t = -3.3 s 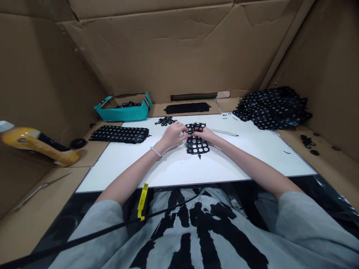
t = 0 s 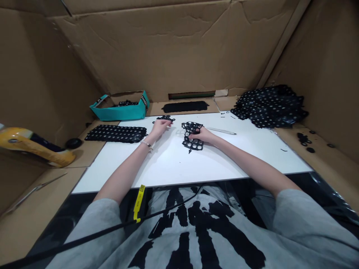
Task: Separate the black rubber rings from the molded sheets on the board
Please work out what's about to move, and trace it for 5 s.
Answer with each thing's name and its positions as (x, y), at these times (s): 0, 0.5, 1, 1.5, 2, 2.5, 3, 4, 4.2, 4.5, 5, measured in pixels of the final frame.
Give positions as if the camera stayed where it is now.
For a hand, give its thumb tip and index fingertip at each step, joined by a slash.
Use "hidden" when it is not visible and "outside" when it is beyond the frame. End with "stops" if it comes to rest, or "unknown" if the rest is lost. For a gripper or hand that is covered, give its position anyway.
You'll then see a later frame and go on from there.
black rubber lattice sheet: (192, 136) (193, 136) (191, 133) (192, 133) (193, 132) (193, 131) (194, 130) (194, 129) stops
left hand: (170, 122)/(172, 126) (164, 122)/(165, 117) (187, 134)/(182, 136) (189, 136)/(183, 136) (180, 126)/(180, 129) (171, 124)/(171, 124) (189, 135)/(188, 134) (189, 137)/(190, 134) (188, 135)/(189, 133) stops

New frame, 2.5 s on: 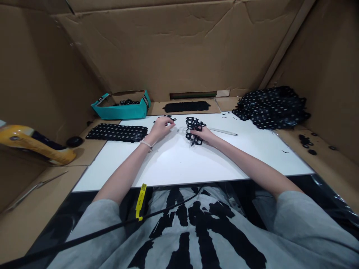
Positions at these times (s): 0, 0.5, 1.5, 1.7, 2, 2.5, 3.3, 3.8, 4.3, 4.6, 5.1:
left hand: (172, 123)/(172, 124) (190, 135)/(189, 134) (190, 137)/(191, 134) (189, 135)/(190, 133) (189, 135)/(189, 134) (187, 136)/(189, 133) (187, 134)/(188, 132) (188, 136)/(188, 136) stops

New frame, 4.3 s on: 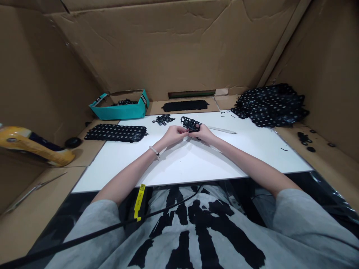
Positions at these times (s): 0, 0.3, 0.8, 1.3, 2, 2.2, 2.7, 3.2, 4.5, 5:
black rubber lattice sheet: (191, 126) (190, 126) (189, 127) (191, 126) (190, 125) (188, 123) (197, 128) (196, 128) (170, 81) (176, 92)
left hand: (188, 134)/(187, 136) (186, 135)/(188, 134) (186, 135)/(187, 135) (184, 135)/(187, 137) (181, 126)/(182, 129) (176, 123)/(176, 124) (193, 134)/(192, 136) (199, 137)/(198, 139) (171, 133)/(177, 131) (171, 132)/(176, 131)
right hand: (188, 135)/(188, 131) (188, 136)/(188, 131) (186, 138)/(188, 133) (188, 137)/(190, 132) (189, 122)/(191, 127) (199, 117)/(206, 127) (195, 142)/(200, 148) (199, 137)/(201, 139) (179, 63)/(184, 67) unknown

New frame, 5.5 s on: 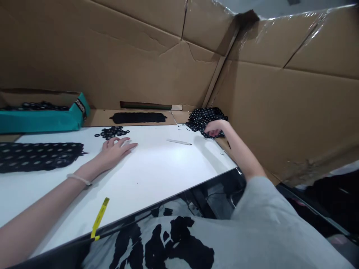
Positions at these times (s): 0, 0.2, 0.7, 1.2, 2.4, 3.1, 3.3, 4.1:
small black rubber disc: (237, 152) (237, 152) (237, 152) (240, 147) (217, 139) (187, 160) (186, 164) (191, 156)
right hand: (212, 134)/(215, 134) (229, 140)/(232, 141) (230, 138)/(229, 137) (236, 145)/(237, 146) (208, 138)/(203, 136) (183, 183)/(179, 157) (181, 188)/(179, 159) (195, 156)/(184, 155)

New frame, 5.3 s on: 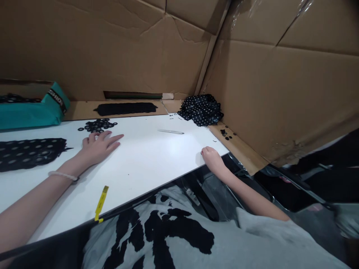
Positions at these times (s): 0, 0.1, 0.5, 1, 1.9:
right hand: (203, 152)/(201, 155) (204, 152)/(202, 155) (234, 135)/(234, 136) (228, 132)/(228, 132) (230, 133)/(230, 131)

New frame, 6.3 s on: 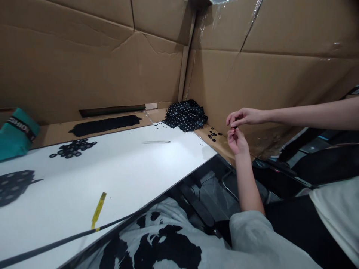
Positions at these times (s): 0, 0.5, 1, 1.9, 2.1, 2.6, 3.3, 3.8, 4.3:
black molded sheet with rings: (13, 186) (13, 186) (43, 208) (79, 189) (87, 185) (82, 196) (83, 194) (84, 192) (82, 194)
white pen-shaped craft knife: (156, 142) (156, 142) (156, 142) (132, 154) (137, 152) (141, 150) (147, 147) (147, 152) (144, 152)
right hand: (231, 125)/(232, 126) (212, 141)/(211, 139) (195, 146)/(196, 140) (117, 157)/(122, 155) (119, 159)/(128, 155) unknown

